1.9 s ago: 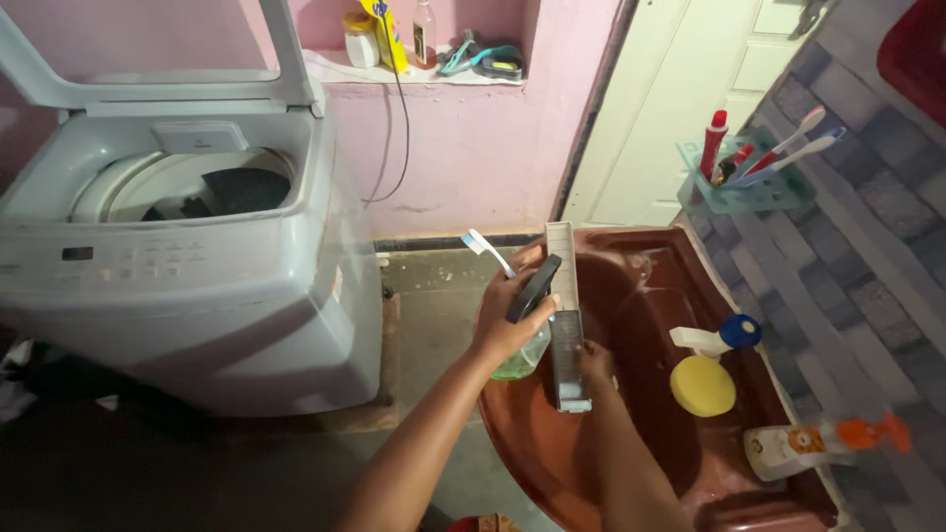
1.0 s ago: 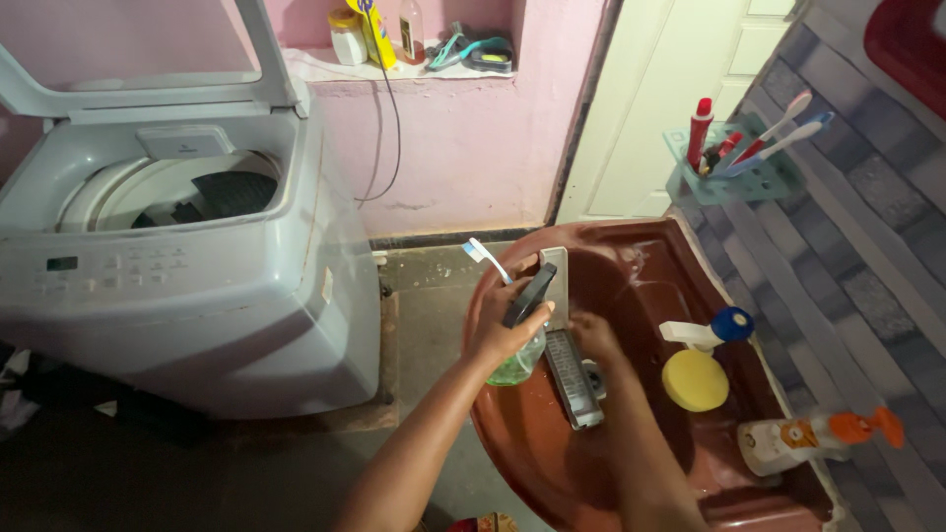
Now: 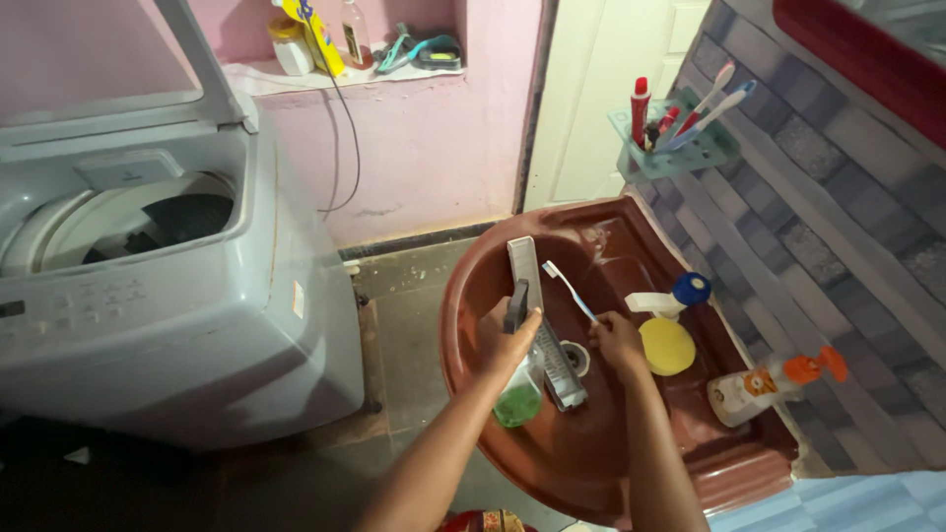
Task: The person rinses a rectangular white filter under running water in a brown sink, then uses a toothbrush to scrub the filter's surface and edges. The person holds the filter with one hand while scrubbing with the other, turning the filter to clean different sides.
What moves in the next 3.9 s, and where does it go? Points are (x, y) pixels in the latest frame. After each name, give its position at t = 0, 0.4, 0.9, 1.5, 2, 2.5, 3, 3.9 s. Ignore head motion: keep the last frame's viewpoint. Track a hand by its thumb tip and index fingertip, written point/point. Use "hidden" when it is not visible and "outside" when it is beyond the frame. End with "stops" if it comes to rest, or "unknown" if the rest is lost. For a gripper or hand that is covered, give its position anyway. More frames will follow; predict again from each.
blue and white toothbrush: (581, 303) (578, 303) (577, 304) (586, 308) (590, 313) (591, 312) (602, 305) (573, 307)
clear spray bottle with green liquid: (520, 375) (531, 387) (539, 391) (547, 397) (548, 398) (551, 400) (549, 402) (489, 405)
left hand: (537, 311)/(529, 318) (545, 315)/(531, 323) (548, 317)/(537, 327) (551, 323)/(541, 331) (547, 324)/(539, 328) (548, 327)/(545, 334) (551, 319)/(550, 331) (530, 342)/(516, 335)
right hand: (595, 322)/(593, 323) (591, 327)/(590, 326) (590, 327)/(588, 326) (601, 331)/(598, 332) (602, 335)/(601, 336) (605, 334)/(609, 331) (616, 329)/(620, 327) (584, 327)/(589, 322)

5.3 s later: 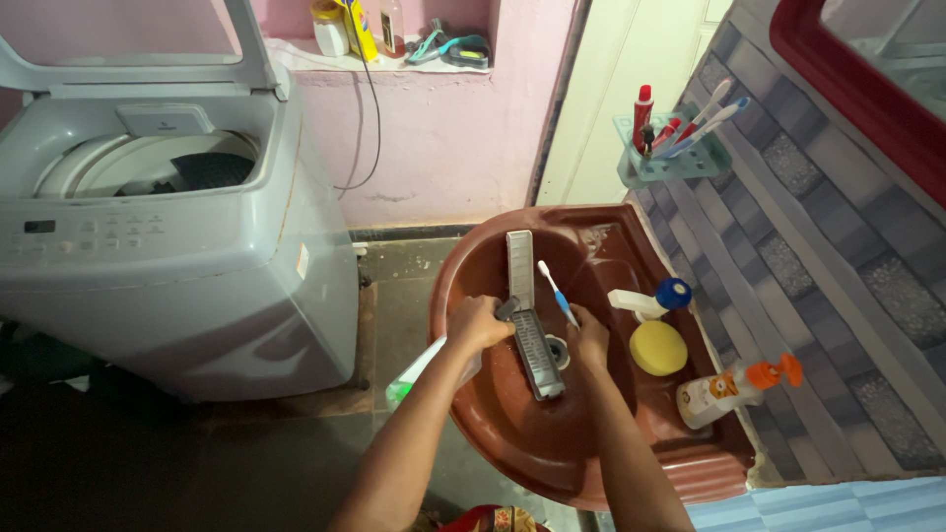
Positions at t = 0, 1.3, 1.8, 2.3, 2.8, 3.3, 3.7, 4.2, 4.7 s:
blue and white toothbrush: (560, 299) (565, 304) (566, 304) (561, 305) (558, 311) (561, 324) (569, 333) stops
clear spray bottle with green liquid: (436, 364) (432, 373) (441, 387) (442, 400) (483, 420) (489, 453) (499, 467) (508, 480) (510, 485)
left hand: (510, 328)/(501, 320) (518, 346)/(509, 336) (522, 351)/(504, 342) (522, 353)/(509, 350) (527, 356)/(515, 349) (529, 383)/(520, 379) (539, 388)/(523, 374) (541, 398)/(530, 383) (543, 404)/(526, 389)
right hand: (570, 321)/(572, 304) (575, 325)/(577, 309) (578, 329)/(580, 311) (575, 332)/(575, 313) (572, 337)/(572, 317) (574, 351)/(575, 332) (581, 358)/(584, 342) stops

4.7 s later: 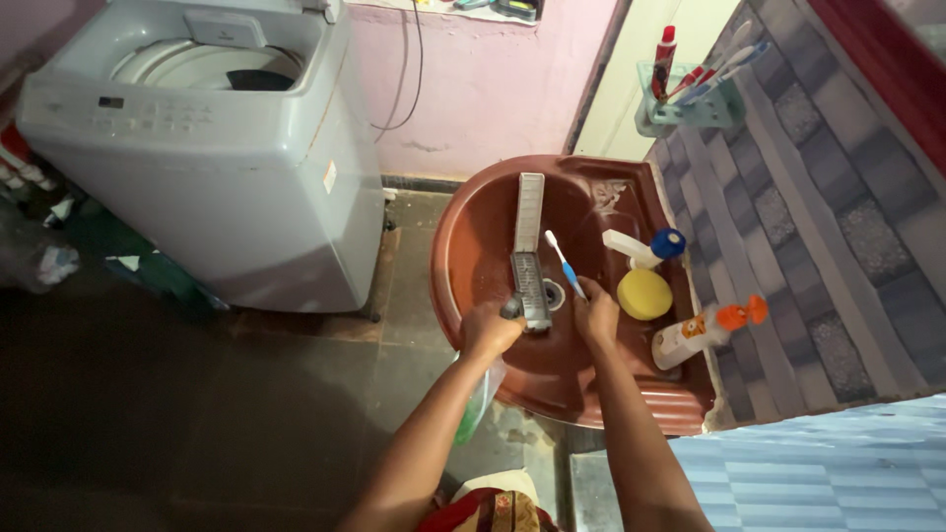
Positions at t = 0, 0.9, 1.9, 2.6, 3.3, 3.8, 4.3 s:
blue and white toothbrush: (568, 269) (568, 269) (568, 267) (572, 266) (581, 252) (584, 245) (570, 249)
clear spray bottle with green liquid: (485, 384) (489, 382) (489, 386) (493, 357) (497, 298) (500, 275) (510, 281)
left hand: (527, 318)/(515, 305) (529, 311)/(511, 306) (530, 330)/(517, 325) (530, 290)/(514, 292) (527, 228)/(515, 236) (528, 206)/(519, 212) (537, 223)/(530, 226)
right hand: (579, 294)/(581, 278) (578, 296)/(580, 279) (580, 294)/(582, 277) (584, 290)/(585, 274) (591, 274)/(594, 260) (591, 270)/(597, 256) (572, 274)/(579, 259)

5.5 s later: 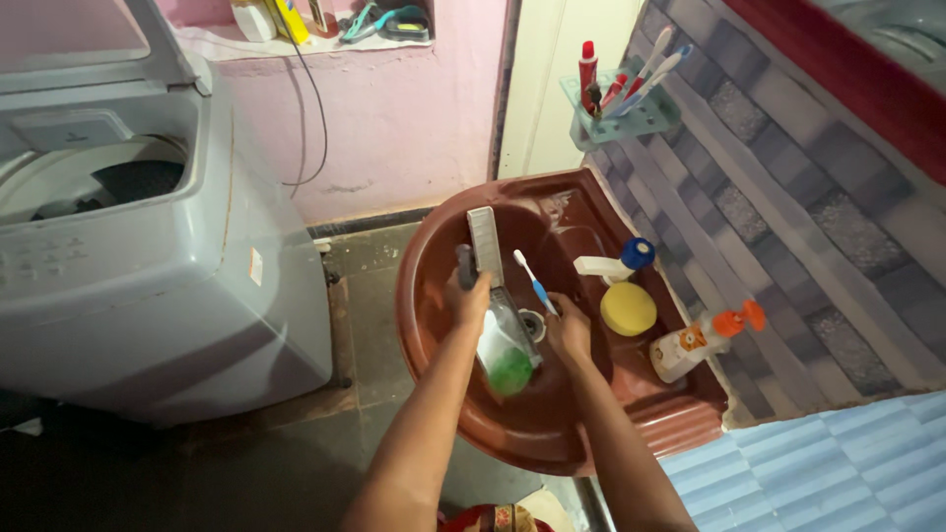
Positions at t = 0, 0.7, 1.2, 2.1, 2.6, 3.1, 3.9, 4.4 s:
clear spray bottle with green liquid: (495, 338) (508, 345) (509, 343) (482, 363) (472, 376) (470, 389) (477, 417) (477, 426)
left hand: (486, 272)/(482, 272) (501, 276)/(500, 283) (495, 273)/(495, 279) (499, 269)/(493, 280) (494, 291)/(479, 296) (492, 304)/(472, 308) (503, 352)/(488, 349) (508, 371)/(493, 366)

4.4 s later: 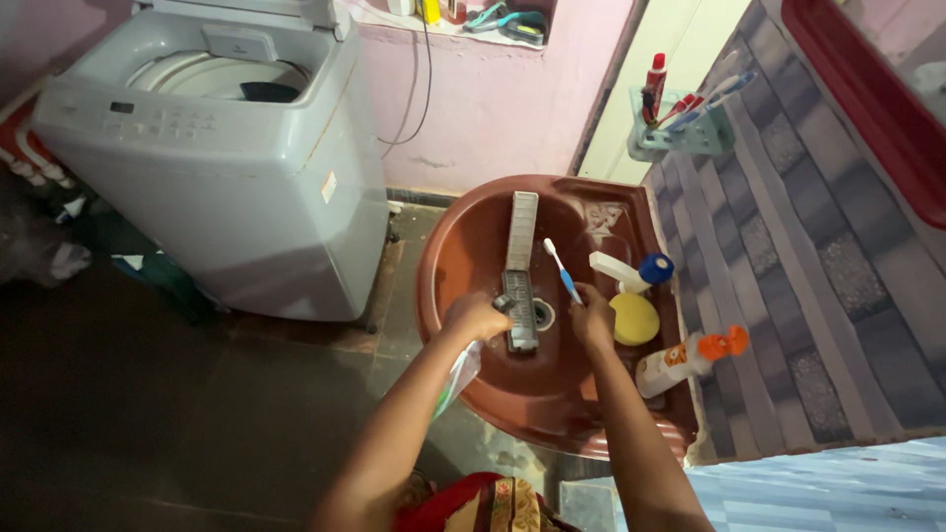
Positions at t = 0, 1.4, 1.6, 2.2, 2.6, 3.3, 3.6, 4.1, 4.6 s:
blue and white toothbrush: (565, 276) (559, 275) (557, 274) (551, 270) (549, 261) (563, 260) (562, 268) (565, 275) (559, 243)
clear spray bottle with green liquid: (464, 365) (469, 350) (466, 340) (457, 319) (459, 304) (459, 293) (503, 258) (600, 224) (659, 236)
left hand: (507, 326)/(496, 320) (511, 295)/(501, 290) (509, 288)/(498, 286) (494, 258)/(482, 260) (491, 243)/(480, 240) (501, 226)/(494, 221) (542, 207)/(533, 196) (649, 181)/(615, 177) (687, 194)/(681, 173)
right hand: (574, 302)/(577, 285) (569, 298)/(571, 284) (565, 298)/(569, 284) (552, 297)/(559, 282) (546, 286)/(557, 271) (563, 283)/(571, 270) (565, 291)/(572, 276) stops

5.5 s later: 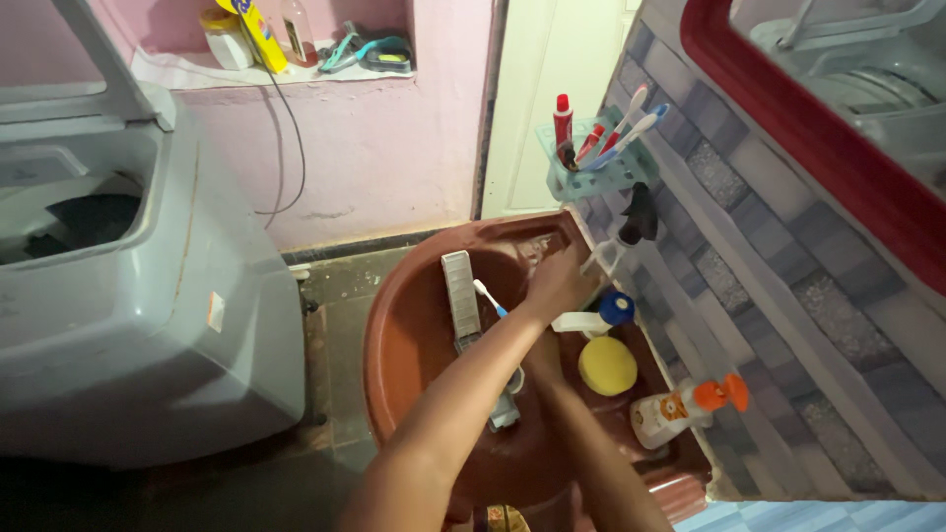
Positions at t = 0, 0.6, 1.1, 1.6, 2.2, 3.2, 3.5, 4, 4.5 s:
hinged white and grey lint filter: (469, 332) (469, 336) (476, 336) (478, 335) (463, 295) (437, 313) (435, 323) (396, 323) (378, 319)
blue and white toothbrush: (500, 309) (488, 313) (486, 305) (486, 298) (458, 251) (450, 312) (447, 284) (414, 337) (369, 295)
left hand: (598, 276)/(583, 255) (455, 311)/(451, 308) (465, 317)/(456, 309) (470, 306)/(462, 309) (443, 264)/(440, 265) (433, 301)/(412, 270) (431, 311)/(417, 278) (391, 312)/(378, 273) (368, 316)/(351, 282)
right hand: (499, 335)/(506, 330) (505, 331)/(499, 317) (502, 323)/(497, 308) (505, 318)/(498, 299) (484, 278)/(475, 253) (472, 351)/(463, 321) (461, 322)/(456, 292) (434, 378)/(425, 346) (395, 334)/(382, 305)

